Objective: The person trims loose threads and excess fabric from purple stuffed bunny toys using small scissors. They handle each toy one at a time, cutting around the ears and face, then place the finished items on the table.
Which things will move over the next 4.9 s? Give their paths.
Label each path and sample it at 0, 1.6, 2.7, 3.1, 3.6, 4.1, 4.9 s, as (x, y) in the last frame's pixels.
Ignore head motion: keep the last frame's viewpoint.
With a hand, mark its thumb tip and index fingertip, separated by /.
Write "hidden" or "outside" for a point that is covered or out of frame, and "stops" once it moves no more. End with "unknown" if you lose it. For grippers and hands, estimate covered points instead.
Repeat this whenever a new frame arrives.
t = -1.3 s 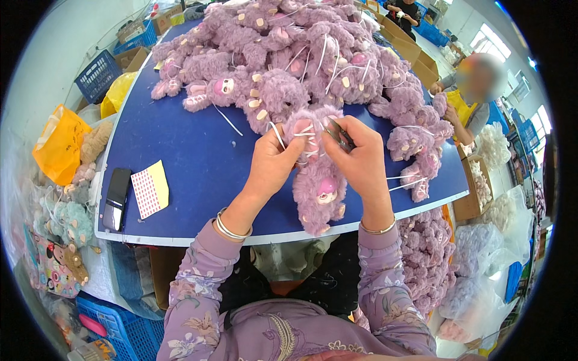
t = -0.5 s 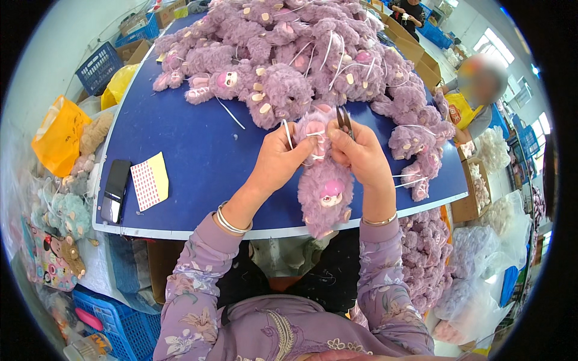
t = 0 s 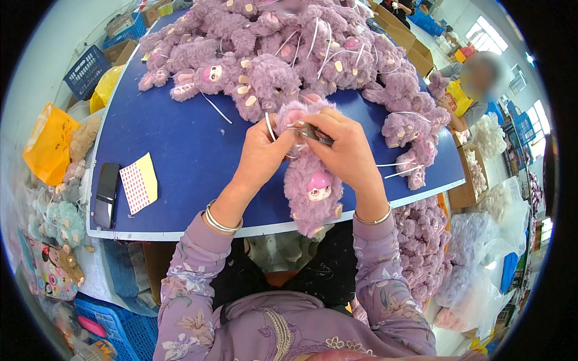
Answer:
small scissors with pink cord: (314, 134) (305, 131) (306, 126) (333, 126) (337, 131) hidden hidden
purple stuffed bunny: (312, 176) (300, 174) (300, 172) (301, 173) (300, 173) (292, 170) (518, 264)
left hand: (295, 126)/(296, 127) (277, 114)/(282, 117) (279, 115)/(284, 118) (279, 114)/(284, 117) (275, 113)/(283, 114) (264, 106)/(280, 111) (272, 111)/(283, 119)
right hand: (309, 141)/(304, 121) (306, 140)/(317, 140) (307, 136)/(315, 133) (318, 120)/(312, 124) (320, 132)/(323, 133) (349, 114)/(340, 116) (429, 164)/(438, 162)

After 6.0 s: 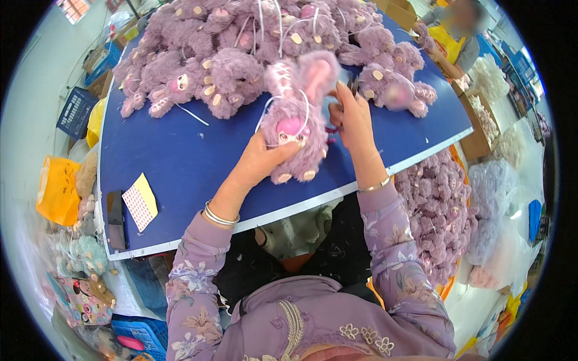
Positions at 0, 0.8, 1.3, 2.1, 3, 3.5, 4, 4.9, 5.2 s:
small scissors with pink cord: (352, 88) (325, 117) (331, 110) hidden hidden hidden (356, 97) (323, 124) (316, 134)
purple stuffed bunny: (296, 122) (287, 105) (301, 116) (299, 116) (497, 134) hidden hidden hidden hidden
purple stuffed bunny: (391, 89) (391, 89) (391, 89) (391, 89) (391, 89) (370, 83) (297, 124) (289, 138) (284, 155)
left hand: (297, 146)/(295, 122) (281, 133)/(280, 108) (289, 139)/(287, 119) (295, 145)/(291, 123) (296, 141)/(295, 111) (291, 142)/(291, 116) (285, 135)/(272, 109) (286, 129)/(283, 112) (268, 119)/(271, 111)
right hand: (337, 85)/(326, 89) (310, 123)/(307, 112) (300, 140)/(303, 105) (301, 141)/(305, 111) (463, 109)/(448, 78) (365, 99)/(379, 80) (325, 107)/(337, 93) (299, 160)/(292, 126) (300, 169)/(287, 144)

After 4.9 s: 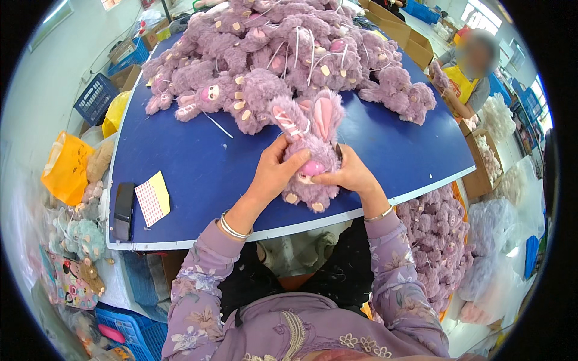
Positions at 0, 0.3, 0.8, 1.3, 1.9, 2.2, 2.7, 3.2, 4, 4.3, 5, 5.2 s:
small scissors with pink cord: (339, 153) (332, 161) hidden hidden (377, 122) (328, 139) (320, 139) (312, 153) (367, 128) (359, 131) (338, 144) (343, 140)
purple stuffed bunny: (311, 161) (304, 175) (303, 180) (309, 183) (524, 244) hidden hidden hidden hidden hidden hidden hidden
purple stuffed bunny: (257, 99) (257, 99) (257, 99) (257, 99) (265, 95) (279, 115) (285, 129) (282, 134) (326, 134) (323, 140) (303, 150) (304, 156)
left hand: (306, 153)/(304, 137) (291, 141)/(294, 135) (288, 140)/(292, 138) (278, 132)/(288, 141) (270, 107)/(244, 80) (286, 135)/(256, 101) (287, 138)/(260, 109) (270, 128)/(263, 102) (311, 182)/(305, 134) (317, 171)/(307, 132) (317, 166)/(313, 141) (308, 151)/(306, 144)
right hand: (314, 182)/(310, 151) (314, 191)/(304, 167) (314, 193)/(302, 172) (321, 196)/(307, 174) (366, 126)/(356, 121) (313, 145)/(314, 140) (303, 149)/(310, 134) (299, 158)/(301, 156) (337, 134)/(334, 113) (331, 147)/(330, 120) (315, 173)/(309, 150) (309, 179)/(302, 154)

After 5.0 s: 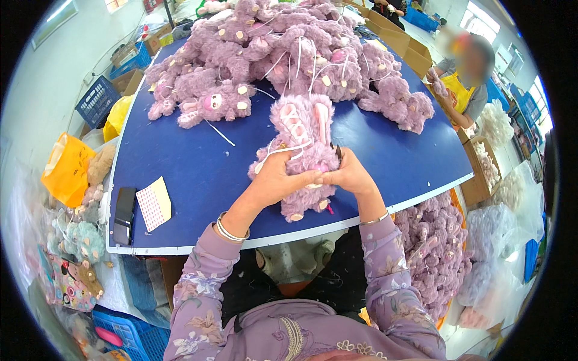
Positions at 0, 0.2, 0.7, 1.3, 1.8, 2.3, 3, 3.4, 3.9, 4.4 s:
small scissors with pink cord: (339, 153) (343, 149) (354, 137) (309, 118) (313, 119) (315, 117) (315, 127) (316, 126) (317, 155) (305, 146)
purple stuffed bunny: (304, 159) (305, 165) (299, 170) (303, 181) (306, 183) (305, 185) stops
left hand: (318, 174)/(314, 150) (309, 160)/(307, 153) (288, 135)/(289, 138) (293, 142)/(290, 151) (289, 134)/(289, 134) (276, 131)/(281, 138) (277, 131)/(283, 138) (278, 133)/(282, 142) stops
right hand: (316, 181)/(310, 159) (310, 187)/(303, 162) (326, 145)/(329, 142) (290, 122)/(292, 125) (295, 123)/(295, 131) (296, 125)/(301, 135) (292, 134)/(295, 137) (298, 131)/(299, 139) (305, 156)/(315, 158) (301, 153)/(308, 156)

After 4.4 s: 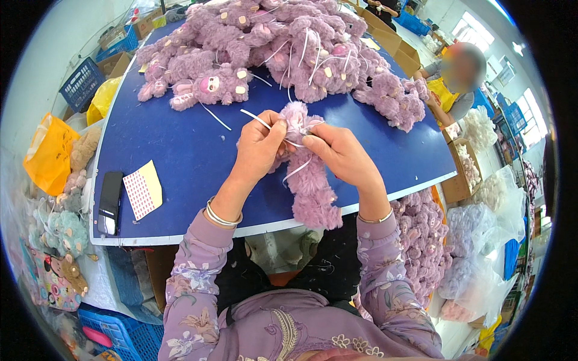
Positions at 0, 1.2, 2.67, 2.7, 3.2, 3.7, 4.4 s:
small scissors with pink cord: (310, 133) hidden (322, 163) (321, 162) (334, 160) (309, 125) (306, 129)
purple stuffed bunny: (309, 176) (292, 161) hidden hidden hidden hidden hidden
purple stuffed bunny: (279, 157) hidden (299, 154) (299, 154) (312, 154) (309, 162) (312, 165)
left hand: (282, 120)/(286, 129) (263, 105)/(280, 104) (289, 131)/(285, 118) (288, 129)/(284, 119) (274, 115)/(279, 126) (273, 113)/(280, 125) (276, 113)/(284, 124)
right hand: (307, 139)/(311, 143) (304, 169)/(303, 151) (300, 184)/(300, 152) (300, 183)/(300, 151) (313, 178)/(311, 143) (305, 133)/(311, 130) (294, 134)/(298, 130)

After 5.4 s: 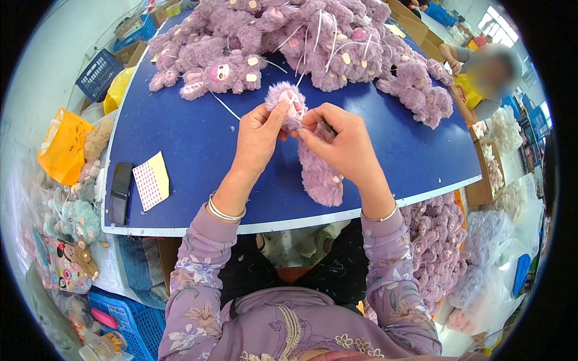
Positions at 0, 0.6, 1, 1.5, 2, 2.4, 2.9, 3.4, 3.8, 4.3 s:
small scissors with pink cord: (327, 128) (329, 124) (325, 126) (320, 128) (319, 128) (317, 121) (345, 133) (341, 126) (338, 122) hidden
purple stuffed bunny: (319, 165) (319, 163) (320, 160) (318, 163) (319, 165) (319, 165) (309, 145) (308, 137) (283, 126) (499, 225)
left hand: (283, 102)/(294, 112) (287, 104)/(298, 113) (287, 105)/(297, 112) (284, 105)/(295, 112) (286, 106)/(298, 113) (287, 107)/(298, 112) (267, 99)/(284, 98) (317, 149)/(312, 125) (282, 117)/(280, 104) (316, 66)/(306, 42)
right hand: (305, 132)/(312, 125) (311, 126)/(314, 126) (326, 109)/(325, 115) (317, 133)/(324, 131) (316, 135)/(321, 131) (322, 125)/(322, 125) (331, 152)/(323, 113) (308, 135)/(314, 121) (322, 123)/(323, 130) (342, 113)/(334, 119)

